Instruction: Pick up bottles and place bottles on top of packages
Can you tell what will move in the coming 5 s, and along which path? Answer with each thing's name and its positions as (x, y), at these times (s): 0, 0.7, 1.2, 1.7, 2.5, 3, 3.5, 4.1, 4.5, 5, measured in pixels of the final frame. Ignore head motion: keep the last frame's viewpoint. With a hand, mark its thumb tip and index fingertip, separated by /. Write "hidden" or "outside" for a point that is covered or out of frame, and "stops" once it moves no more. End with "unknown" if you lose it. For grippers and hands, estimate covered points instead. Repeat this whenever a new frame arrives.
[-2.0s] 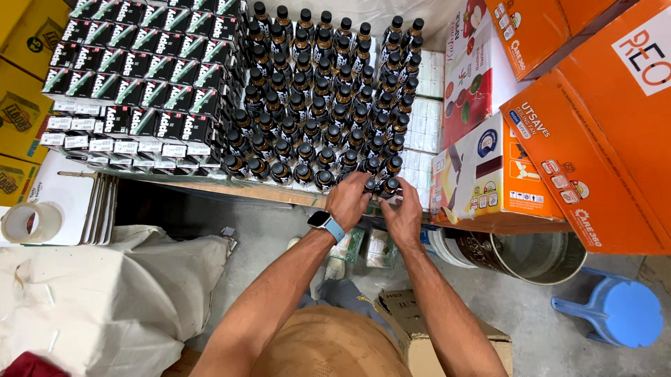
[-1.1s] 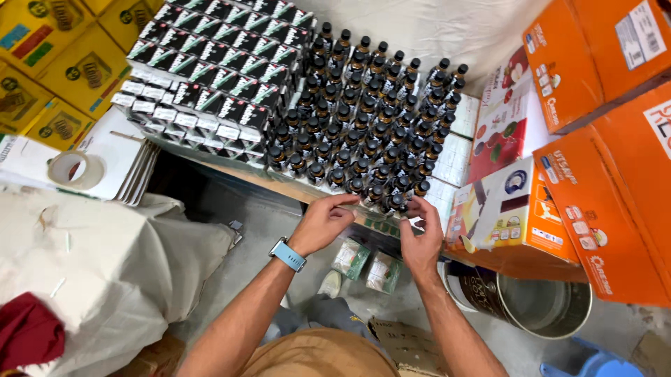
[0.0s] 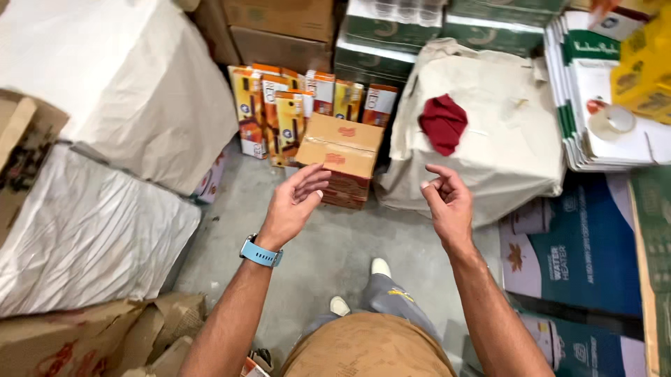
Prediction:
small black-capped drink bottle: hidden outside outside outside outside (218, 134) (436, 235) (634, 359) outside outside
small black-capped drink bottle: hidden outside outside outside outside (238, 142) (446, 264) outside outside outside
left hand: (318, 195)/(322, 162) (75, 192)/(63, 179) outside outside outside (225, 122)/(234, 109) (447, 234)/(464, 229) (646, 368)/(669, 374) outside outside
right hand: (425, 186)/(429, 165) (142, 131)/(134, 122) outside outside outside (235, 129)/(250, 117) (458, 255)/(476, 256) outside outside outside

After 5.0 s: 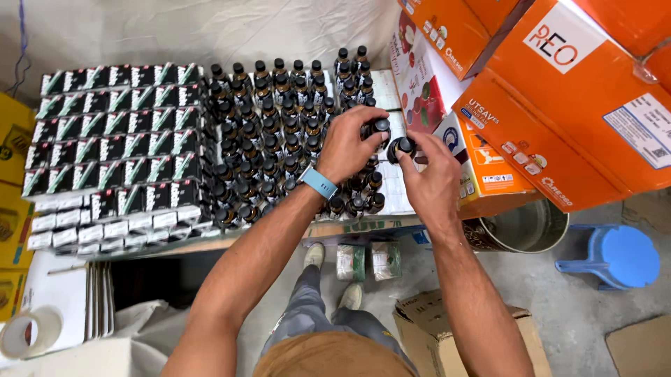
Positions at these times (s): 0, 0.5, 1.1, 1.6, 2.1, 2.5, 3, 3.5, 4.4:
small black-capped drink bottle: (377, 131) (401, 105) (393, 121) (387, 107) stops
small black-capped drink bottle: (401, 150) (398, 122) (393, 133) (387, 126) stops
left hand: (383, 133)/(388, 113) (401, 111)/(409, 101) (392, 118)/(401, 116) (379, 110)/(389, 93) (308, 222)/(300, 204) outside/(191, 376) outside outside outside
right hand: (402, 153)/(409, 132) (399, 130)/(405, 113) (390, 139)/(395, 124) (393, 144)/(396, 127) (357, 211)/(342, 202) (267, 331)/(248, 329) outside outside unknown

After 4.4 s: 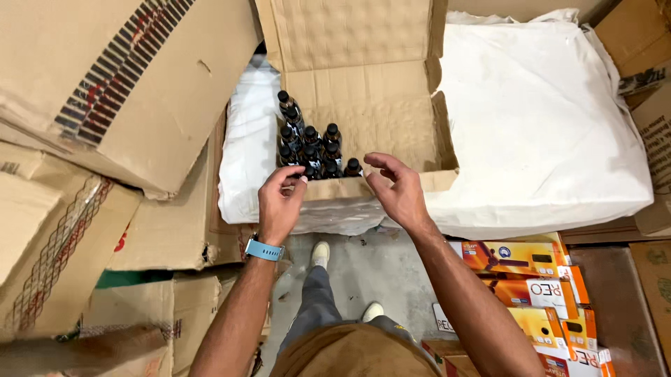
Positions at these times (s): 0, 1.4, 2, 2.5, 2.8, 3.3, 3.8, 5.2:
small black-capped drink bottle: (286, 103) (346, 101) outside outside outside outside outside outside
small black-capped drink bottle: (294, 117) (351, 130) outside outside outside outside hidden outside
left hand: (302, 180)/(304, 169) (350, 96)/(346, 86) outside outside outside outside unknown
right hand: (367, 173)/(366, 157) (355, 131)/(363, 123) outside outside outside outside unknown

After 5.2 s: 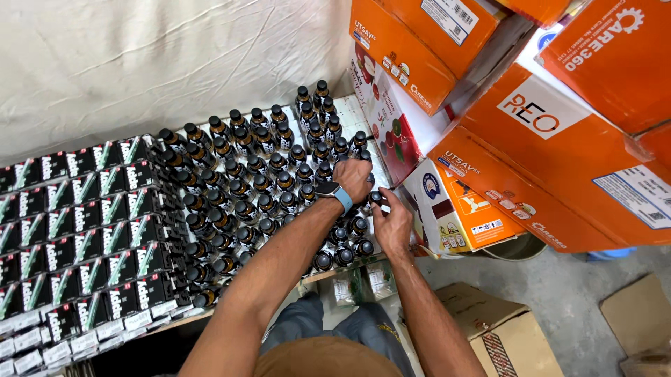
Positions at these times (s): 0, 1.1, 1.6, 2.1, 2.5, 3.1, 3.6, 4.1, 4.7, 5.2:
left hand: (369, 181)/(365, 177) outside/(237, 365) outside outside outside outside outside outside unknown
right hand: (375, 206)/(381, 189) (292, 331)/(267, 325) outside outside outside outside outside outside unknown

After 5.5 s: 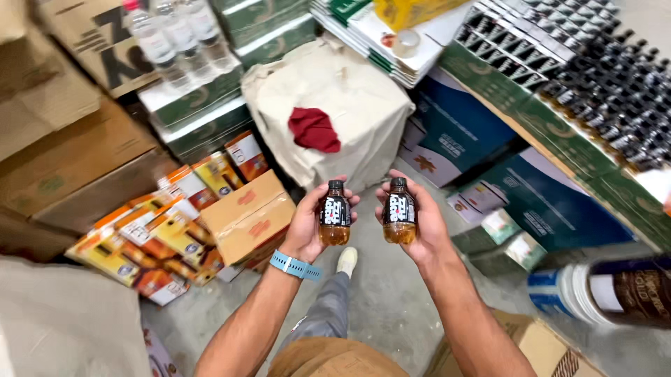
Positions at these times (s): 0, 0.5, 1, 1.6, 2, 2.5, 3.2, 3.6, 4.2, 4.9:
small black-capped drink bottle: (334, 214) (481, 151) (601, 147) outside outside outside outside outside hidden hidden
small black-capped drink bottle: (398, 213) (524, 180) (631, 173) outside outside outside outside outside hidden hidden
left hand: (328, 185)/(346, 178) (493, 122)/(501, 135) (624, 136)/(618, 138) outside outside outside outside (620, 112)/(627, 106) (390, 143)/(384, 127) outside
right hand: (407, 184)/(392, 174) (540, 156)/(516, 151) (638, 163)/(644, 161) outside (670, 192)/outside (665, 192)/outside outside (614, 136)/(618, 126) (434, 146)/(432, 133) (166, 340)/(143, 340)

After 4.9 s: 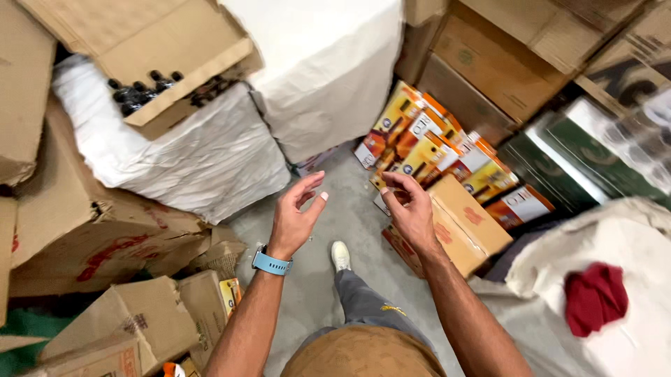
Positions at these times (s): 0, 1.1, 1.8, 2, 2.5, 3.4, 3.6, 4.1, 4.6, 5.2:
small black-capped drink bottle: hidden (162, 88) (169, 48) (198, 40) (348, 173) outside outside outside hidden outside
small black-capped drink bottle: (176, 78) (136, 52) outside outside (336, 166) outside outside outside hidden outside
left hand: (325, 196)/(323, 175) (161, 85)/(161, 81) (175, 52)/(173, 34) (199, 38)/(203, 19) (359, 166)/(375, 150) outside outside outside unknown
right hand: (383, 192)/(383, 175) (188, 91)/(185, 81) (190, 61)/(193, 42) (218, 47)/(231, 26) (374, 185)/(403, 173) outside outside outside unknown

